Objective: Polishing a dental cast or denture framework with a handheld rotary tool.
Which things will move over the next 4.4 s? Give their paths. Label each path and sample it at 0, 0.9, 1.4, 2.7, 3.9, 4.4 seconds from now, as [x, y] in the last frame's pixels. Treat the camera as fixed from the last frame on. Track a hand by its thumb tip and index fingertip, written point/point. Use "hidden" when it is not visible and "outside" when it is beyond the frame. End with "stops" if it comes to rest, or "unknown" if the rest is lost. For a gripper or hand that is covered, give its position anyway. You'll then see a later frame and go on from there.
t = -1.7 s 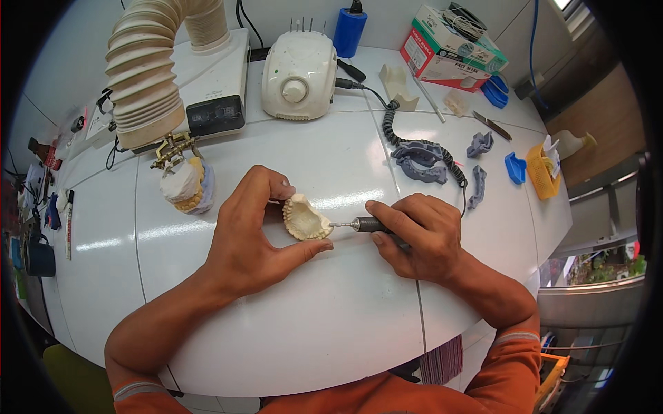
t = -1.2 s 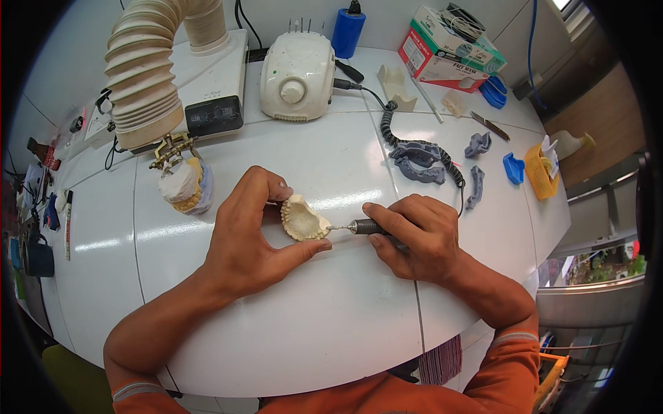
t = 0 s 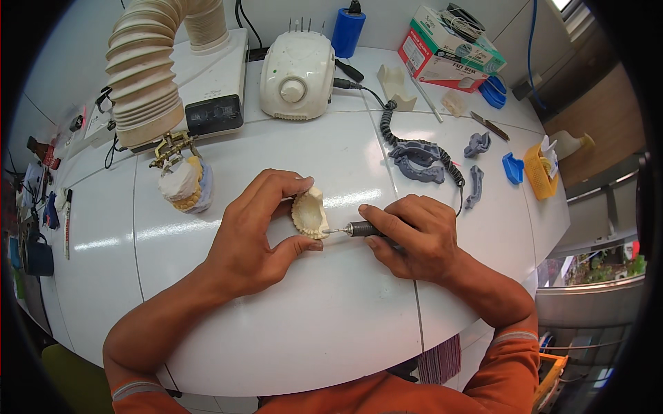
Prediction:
left hand: [306, 243]/[309, 187] [311, 245]/[310, 188] [312, 247]/[310, 188] [310, 246]/[309, 188] [321, 239]/[272, 203] [321, 239]/[272, 203]

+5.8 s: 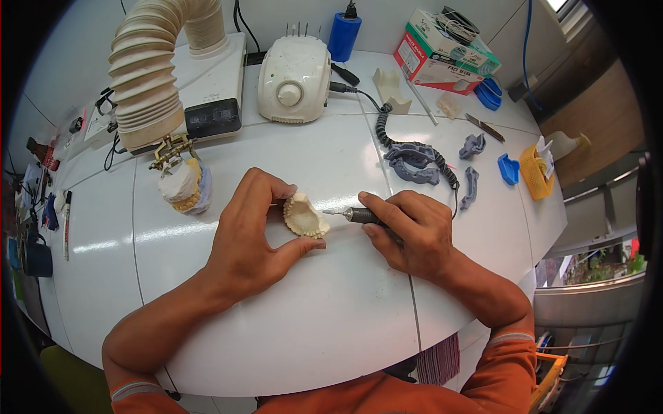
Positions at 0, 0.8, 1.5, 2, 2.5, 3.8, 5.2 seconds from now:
black rotary handpiece: [366, 215] [360, 225] [360, 226] [360, 227] [359, 231] [360, 232] hidden
left hand: [310, 243]/[289, 195] [299, 238]/[307, 185] [296, 237]/[311, 184] [298, 238]/[311, 186] [297, 239]/[314, 186] [297, 241]/[311, 189] [296, 240]/[308, 189]

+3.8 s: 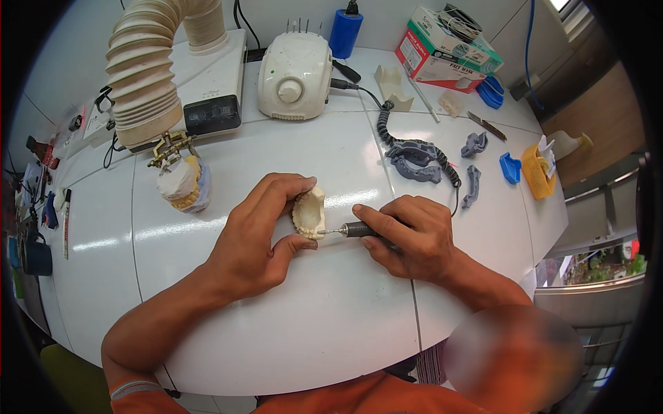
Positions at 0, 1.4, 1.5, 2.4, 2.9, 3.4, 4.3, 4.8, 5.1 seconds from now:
cream dental cast: [309, 213] [308, 213] [309, 214] [307, 213] [293, 211] [286, 218] [294, 225] stops
black rotary handpiece: [362, 230] hidden hidden [363, 221] [370, 195] [364, 202] [371, 204] [363, 212] [356, 221]
left hand: [298, 239]/[312, 186] [297, 238]/[309, 187] [298, 239]/[310, 186] [300, 240]/[310, 186] [292, 240]/[302, 182] [283, 243]/[298, 189] [294, 258]/[293, 177] [296, 259]/[297, 175] [304, 261]/[290, 174]

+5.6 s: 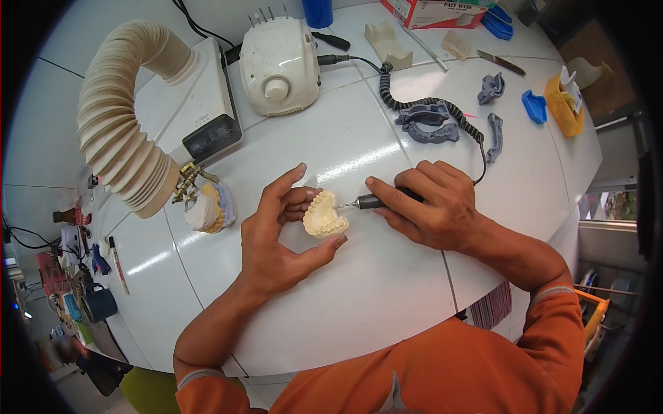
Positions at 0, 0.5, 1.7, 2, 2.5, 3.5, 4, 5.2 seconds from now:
black rotary handpiece: [374, 200] [373, 199] [373, 204] [374, 202] [373, 203] [375, 213] stops
left hand: [338, 241]/[301, 166] [331, 245]/[302, 169] [332, 244]/[301, 171] [332, 244]/[301, 170] [330, 244]/[301, 170] [330, 245]/[318, 187] [330, 246]/[317, 192] [333, 247]/[311, 208]

